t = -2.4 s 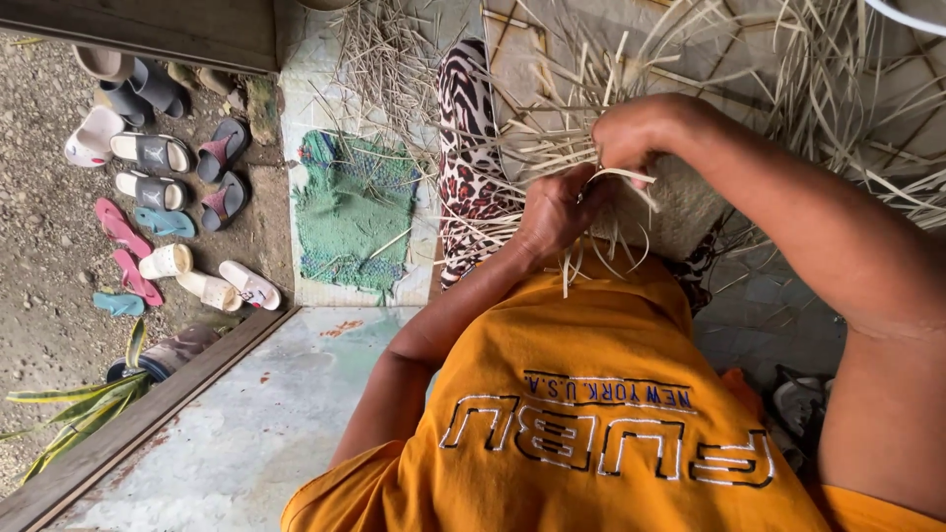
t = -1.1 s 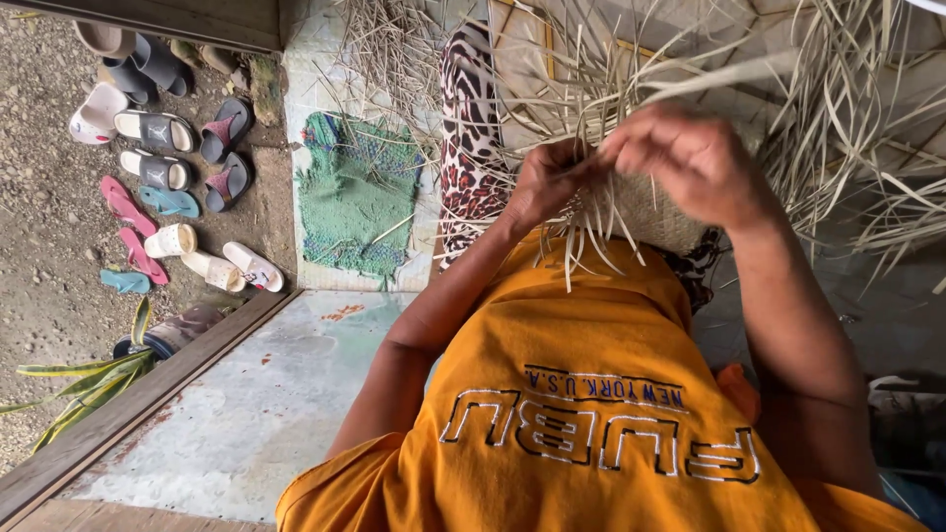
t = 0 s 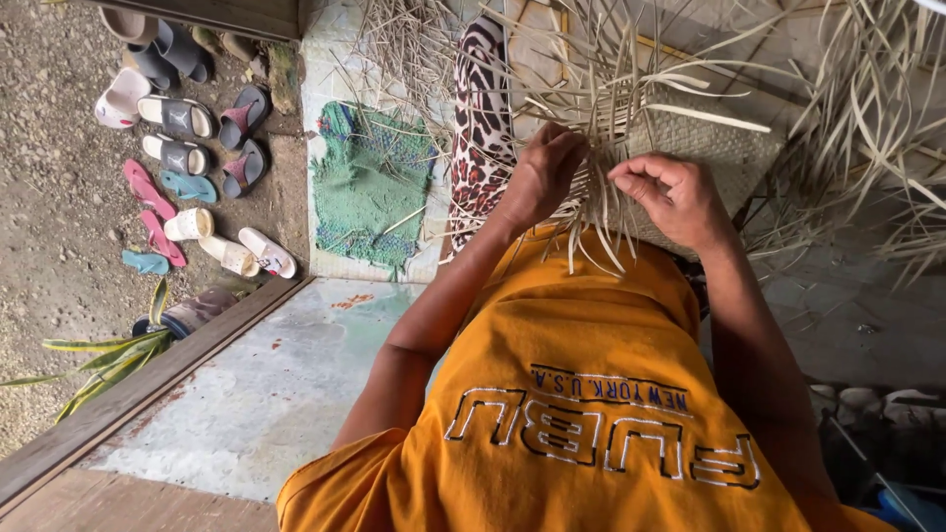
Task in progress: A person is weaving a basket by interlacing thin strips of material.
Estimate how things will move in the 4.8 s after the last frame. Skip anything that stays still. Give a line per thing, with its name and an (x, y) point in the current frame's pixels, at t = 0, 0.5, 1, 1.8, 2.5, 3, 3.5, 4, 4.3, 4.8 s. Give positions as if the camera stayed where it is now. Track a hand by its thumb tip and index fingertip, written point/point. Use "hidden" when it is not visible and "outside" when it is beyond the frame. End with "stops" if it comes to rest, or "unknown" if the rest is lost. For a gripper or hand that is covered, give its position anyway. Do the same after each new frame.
partly woven straw basket: (668, 163) (663, 161) (663, 174) (660, 165) (652, 163) (659, 167) (646, 161) stops
left hand: (586, 149)/(587, 148) (586, 172)/(593, 169) (589, 173)/(586, 183) (584, 170)/(582, 180) (583, 170)/(581, 177) (511, 174)/(515, 170) (655, 478)/(712, 494) (608, 329)/(647, 334) (541, 282)/(564, 284) (688, 415)/(756, 439)
right hand: (616, 178)/(615, 175) (640, 171)/(628, 149) (608, 138)/(601, 132) (701, 209)/(622, 200) (602, 163)/(603, 146) (604, 156)/(617, 161) (599, 153)/(608, 152) stops

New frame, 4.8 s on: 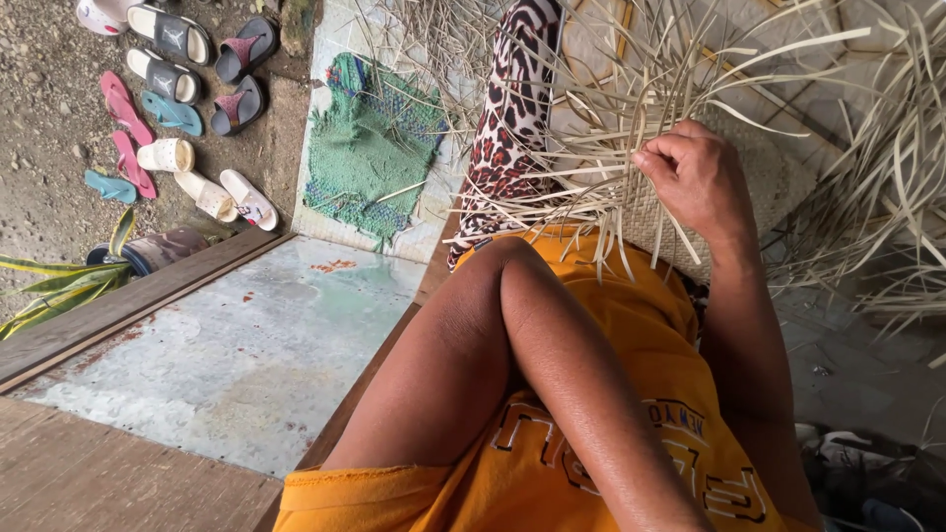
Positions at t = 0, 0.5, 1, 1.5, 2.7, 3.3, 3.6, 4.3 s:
partly woven straw basket: (692, 180) (696, 183) (700, 185) (708, 182) (714, 187) (718, 190) (716, 192) (709, 189)
left hand: (716, 445)/(787, 480) (685, 372)/(740, 386) (618, 169)/(622, 164) (615, 164)/(622, 163) (625, 177)/(625, 183) stops
right hand: (643, 158)/(647, 159) (645, 162)/(651, 163) (644, 159)/(649, 164) (657, 157)/(654, 151) (645, 145)/(651, 140) (716, 165)/(696, 165) (660, 211)/(652, 206) (637, 169)/(645, 159)

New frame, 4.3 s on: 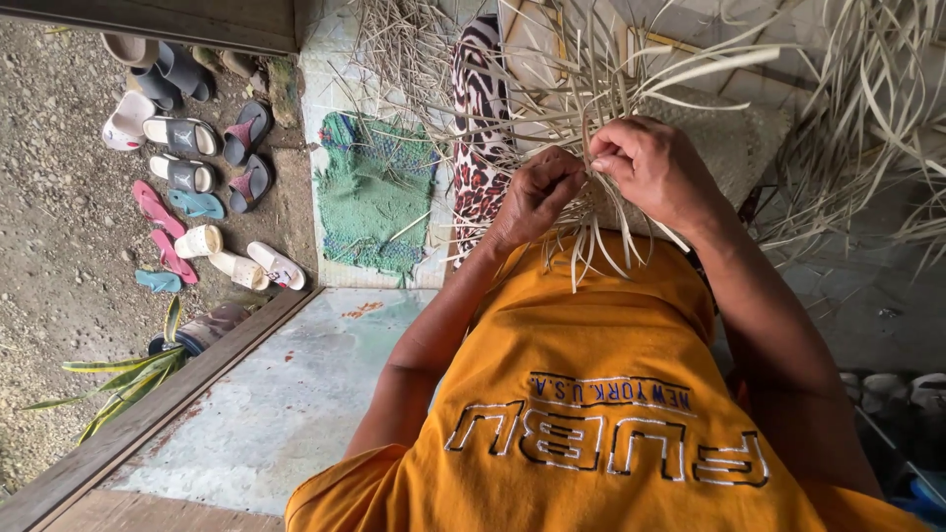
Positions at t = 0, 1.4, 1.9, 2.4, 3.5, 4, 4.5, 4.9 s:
left hand: (582, 179)/(588, 182) (586, 158)/(583, 155) (584, 169)/(585, 159) (582, 184)/(591, 178) (579, 189)/(586, 191) (594, 190)/(591, 179) (582, 186)/(587, 179) (581, 186)/(592, 186)
right hand: (595, 166)/(599, 154) (605, 143)/(613, 138) (604, 133)/(612, 132) (599, 152)/(604, 145) (584, 172)/(592, 168) (597, 165)/(597, 159) (605, 160)/(606, 162) (603, 161)/(605, 166)

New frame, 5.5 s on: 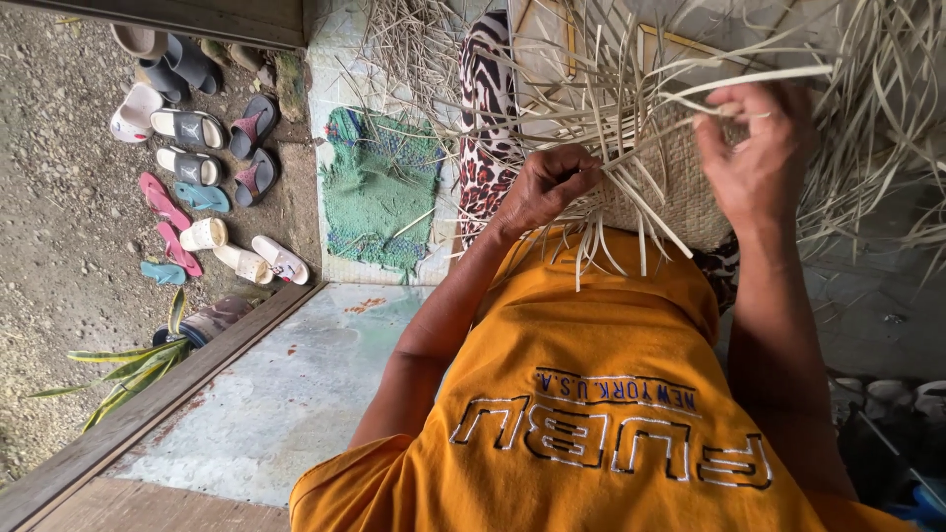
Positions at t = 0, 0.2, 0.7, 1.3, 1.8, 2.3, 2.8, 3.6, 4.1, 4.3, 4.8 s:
left hand: (597, 178)/(601, 182) (603, 180)/(604, 184) (599, 179)/(599, 188) (607, 178)/(599, 190) (603, 177)/(604, 182) (598, 174)/(603, 174) (582, 158)/(597, 158) (595, 161)/(595, 164) (593, 177)/(591, 178) (585, 177)/(585, 176) (597, 174)/(590, 188)
right hand: (696, 112)/(711, 107) (648, 161)/(645, 155) (615, 168)/(614, 161) (644, 142)/(623, 144) (623, 159)/(634, 166) (613, 151)/(632, 160) (612, 148)/(624, 143) (616, 147)/(625, 139) (616, 151)/(627, 141) (613, 162)/(635, 165) (611, 154)/(631, 160)

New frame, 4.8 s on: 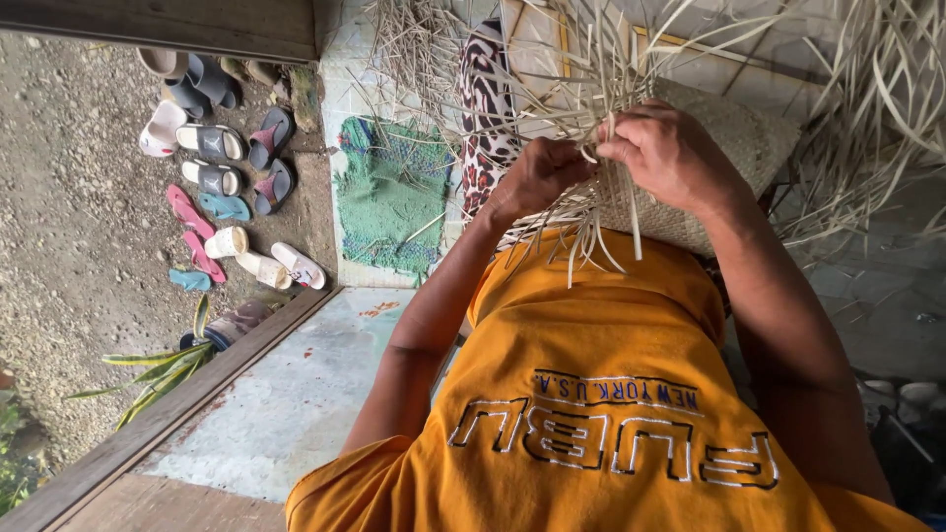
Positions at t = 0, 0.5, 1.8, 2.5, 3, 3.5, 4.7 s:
left hand: (589, 170)/(582, 185) (586, 164)/(585, 174) (588, 169)/(592, 175) (588, 172)/(589, 176) (591, 173)/(595, 173) (592, 169)/(599, 167) (601, 158)/(603, 161)
right hand: (603, 149)/(623, 155) (606, 148)/(608, 148) (616, 149)/(615, 144) (616, 139)/(621, 140) (600, 153)/(600, 137) (604, 173)/(601, 164) (644, 158)/(626, 136)

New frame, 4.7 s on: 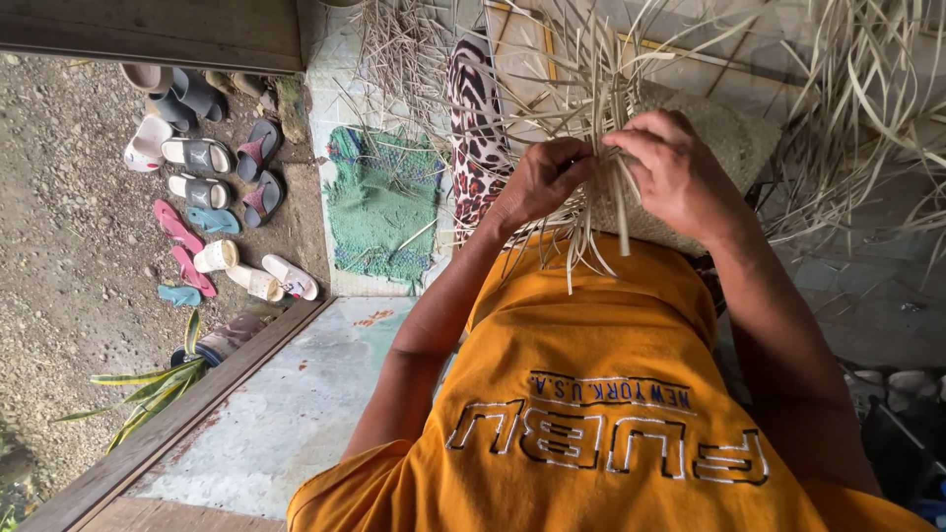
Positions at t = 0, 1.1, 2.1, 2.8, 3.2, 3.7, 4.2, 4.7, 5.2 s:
left hand: (592, 163)/(594, 166) (595, 165)/(597, 171) (599, 165)/(595, 178) (599, 174)/(601, 181) (607, 160)/(601, 175) (605, 168)/(600, 182) (615, 167)/(604, 186) (623, 172)/(624, 170) (625, 157)/(620, 162)
right hand: (635, 162)/(617, 141) (617, 175)/(609, 174) (623, 137)/(626, 139) (616, 157)/(624, 143) (623, 167)/(626, 168) (616, 153)/(620, 142) (635, 159)/(626, 154) (659, 153)/(674, 162) (635, 153)/(650, 152)

